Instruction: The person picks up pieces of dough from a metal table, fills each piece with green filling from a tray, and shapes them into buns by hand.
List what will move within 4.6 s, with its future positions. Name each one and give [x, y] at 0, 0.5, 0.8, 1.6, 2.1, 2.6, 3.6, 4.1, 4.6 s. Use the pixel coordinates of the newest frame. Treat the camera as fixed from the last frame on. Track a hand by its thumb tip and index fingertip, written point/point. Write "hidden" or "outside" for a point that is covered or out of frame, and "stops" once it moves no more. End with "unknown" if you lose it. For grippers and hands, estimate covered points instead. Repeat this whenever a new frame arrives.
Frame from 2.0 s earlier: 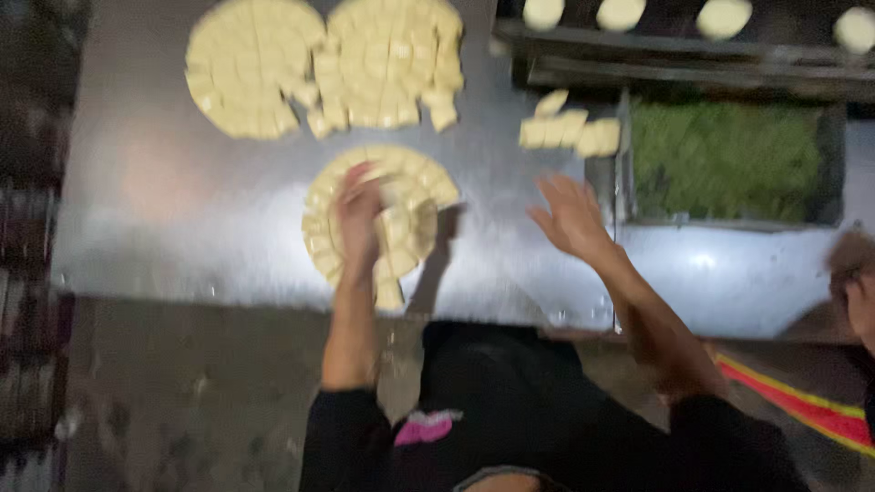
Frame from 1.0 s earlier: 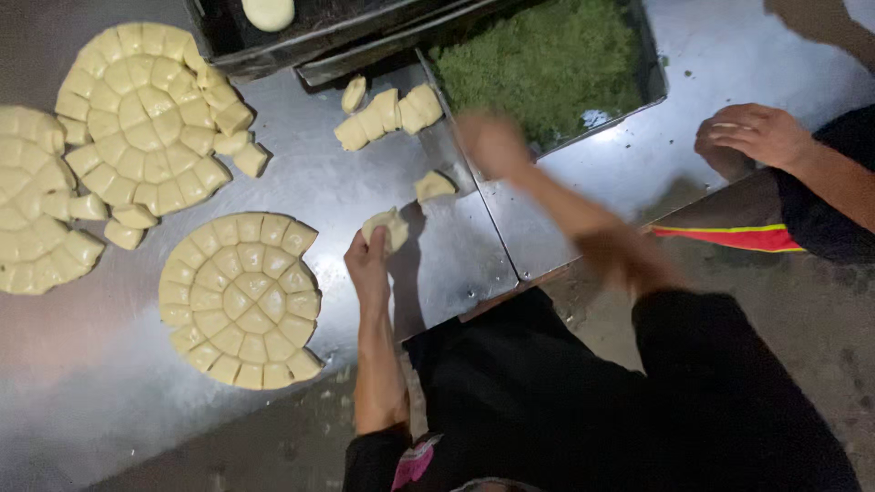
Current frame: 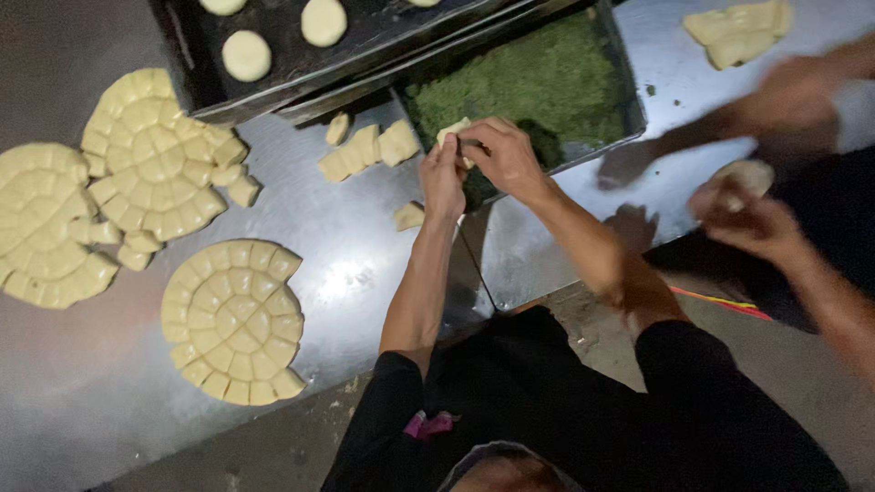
dough piece shaped into a bun: [455, 138] [472, 156] [479, 138] [350, 202] [444, 281] [461, 271] [495, 251] hidden hidden
dough piece shaped into a bun: [409, 216] [409, 216] [409, 216] [409, 216] [409, 216] [419, 220] [438, 228] [378, 291] [356, 244]
left hand: [447, 136]/[456, 147] [473, 155]/[475, 143] [475, 165]/[460, 130] [281, 228]/[312, 203] [377, 309]/[375, 290] [320, 384]/[323, 370] [434, 229]/[423, 225] [372, 291]/[362, 284] [353, 244]/[346, 233]
right hand: [467, 146]/[463, 129] [489, 139]/[485, 132] [482, 167]/[471, 153] [327, 250]/[304, 222] [436, 299]/[426, 290] [384, 296]/[381, 264] [490, 241]/[484, 218] unknown

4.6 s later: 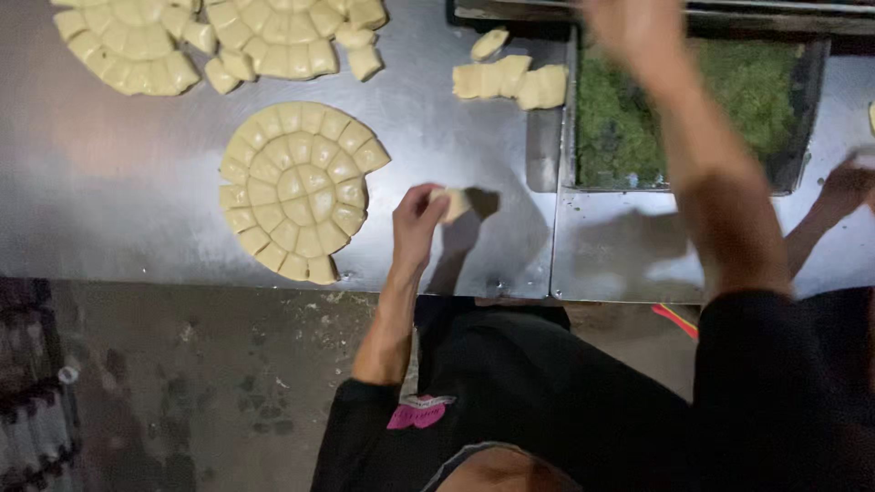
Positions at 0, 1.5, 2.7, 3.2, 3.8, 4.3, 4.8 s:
dough piece shaped into a bun: [450, 204] [423, 236] [590, 140] [550, 138] [509, 148] [450, 176] [457, 190]
left hand: [442, 201]/[438, 189] [422, 235]/[424, 225] [588, 136]/[592, 136] [554, 129]/[561, 123] [501, 173]/[498, 140] [439, 140]/[466, 153] [451, 174]/[481, 182]
right hand: [522, 73]/[528, 53] [586, 172]/[572, 148] [604, 148]/[602, 141] [582, 158]/[575, 128] [529, 168]/[516, 147] [458, 200]/[451, 183] [465, 217]/[459, 196]

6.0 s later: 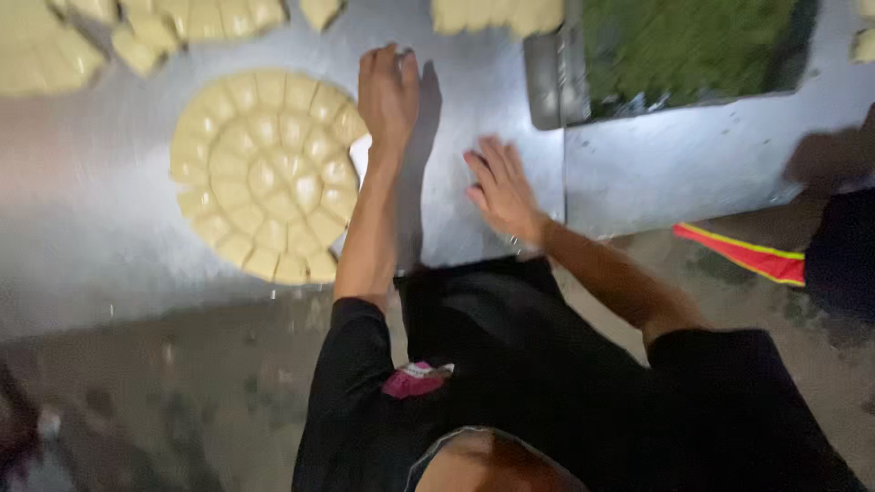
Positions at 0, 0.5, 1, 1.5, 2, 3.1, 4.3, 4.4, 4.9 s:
dough piece shaped into a bun: [399, 57] [431, 110] [413, 177] [532, 139] [436, 170] [582, 55] [402, 123] [412, 113] [491, 187]
left hand: [407, 70]/[399, 61] [419, 123]/[404, 104] [410, 185]/[396, 175] [486, 133]/[484, 148] [429, 177]/[425, 166] [549, 62]/[557, 58] [366, 95]/[417, 96] [379, 93]/[426, 86] [456, 168]/[481, 179]
right hand: [468, 201]/[467, 163] outside outside [538, 91]/[525, 124] [547, 29]/[547, 30] [599, 47]/[599, 22] [427, 119]/[420, 103] [433, 111]/[421, 76] [494, 229]/[491, 191]

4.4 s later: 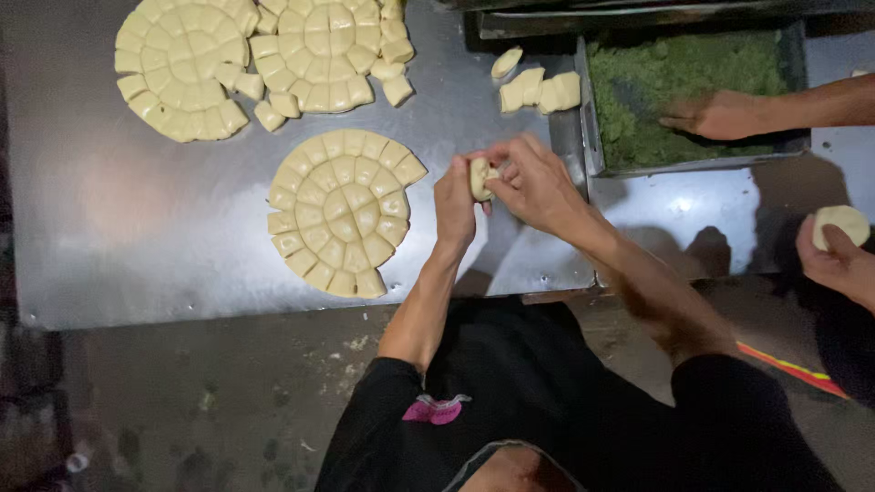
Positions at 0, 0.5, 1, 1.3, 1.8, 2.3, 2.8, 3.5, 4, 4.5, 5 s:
dough piece shaped into a bun: [481, 178] [522, 250] [531, 254] [535, 256] [542, 259] [527, 190] [552, 178] stops
dough piece shaped into a bun: [511, 96] [511, 96] [516, 88] [518, 84] [523, 77] [446, 177] [380, 194] [540, 190] [496, 186] [533, 162] [669, 110]
dough piece shaped into a bun: [529, 86] [529, 86] [529, 86] [529, 86] [529, 86] [468, 161] [492, 144] stops
left hand: [451, 156]/[488, 160] [492, 229]/[511, 244] [374, 267]/[380, 258] [409, 224]/[415, 215] [531, 81]/[517, 73] [446, 187]/[444, 167] [389, 205]/[363, 184] [501, 171]/[503, 187] [488, 198]/[483, 185] [523, 167]/[522, 177] [626, 120]/[636, 120]
right hand: [491, 179]/[490, 152] [515, 288]/[519, 255] [516, 222]/[524, 194] [497, 226]/[506, 190] [534, 269]/[538, 238] [525, 206]/[517, 195] [442, 182]/[441, 158] [551, 154]/[548, 182] [623, 145]/[615, 124] [628, 149]/[635, 114] [657, 133]/[663, 115]

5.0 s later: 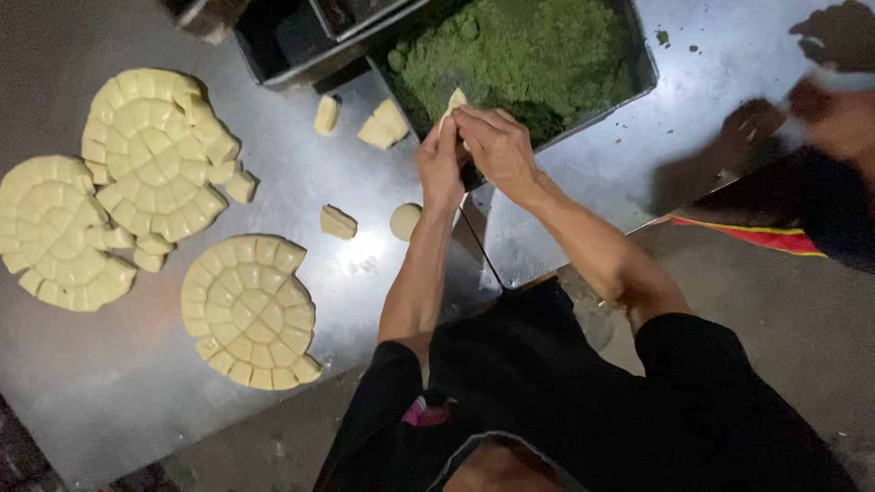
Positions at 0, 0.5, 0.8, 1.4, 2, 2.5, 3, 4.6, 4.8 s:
dough piece shaped into a bun: [455, 109] [457, 125] [449, 112] [382, 157] [328, 218] [329, 243] [414, 268] hidden hidden
dough piece shaped into a bun: [338, 221] [338, 221] [338, 221] [338, 221] hidden hidden hidden [367, 358] [354, 358]
left hand: [445, 118]/[459, 109] [461, 126]/[459, 109] [452, 133]/[437, 95] [352, 142]/[382, 146] [286, 210]/[318, 191] [298, 237]/[322, 217] [353, 280]/[359, 266] [355, 358]/[352, 348] [343, 357]/[341, 352]
right hand: [463, 130]/[457, 112] [466, 133]/[471, 122] [464, 128]/[452, 121] [387, 177]/[367, 141] [322, 236]/[306, 225] [318, 255]/[304, 245] [426, 275]/[416, 271] [403, 109]/[413, 87] [411, 178]/[425, 164]

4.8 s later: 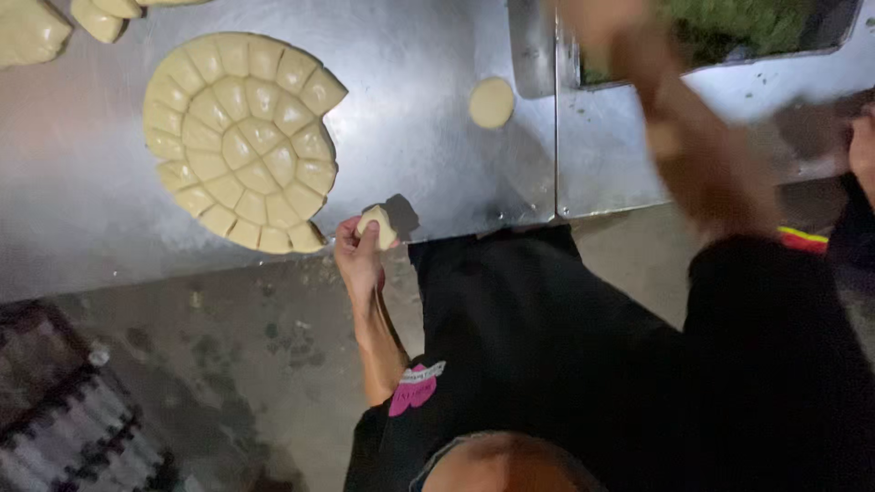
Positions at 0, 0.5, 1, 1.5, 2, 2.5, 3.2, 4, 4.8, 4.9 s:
dough piece shaped into a bun: [491, 102] outside outside outside hidden hidden hidden hidden hidden hidden
dough piece shaped into a bun: [376, 227] [415, 195] [458, 163] [569, 130] [482, 122] [421, 195] [703, 6] [738, 5] [557, 59] [568, 68]
left hand: [371, 222]/[366, 216] [409, 183]/[409, 175] [453, 164]/[446, 155] [551, 124]/[544, 127] [470, 114]/[473, 112] [404, 198]/[408, 174] [653, 4]/[670, 2] [660, 65]/outside [504, 22]/[554, 8] [529, 29]/[566, 21]
right hand: [523, 39]/[546, 26] outside outside [571, 110]/[570, 110] [524, 117]/[511, 101] outside [705, 34]/outside [713, 56]/[727, 11] [564, 64]/[579, 16] [557, 72]/[567, 27]

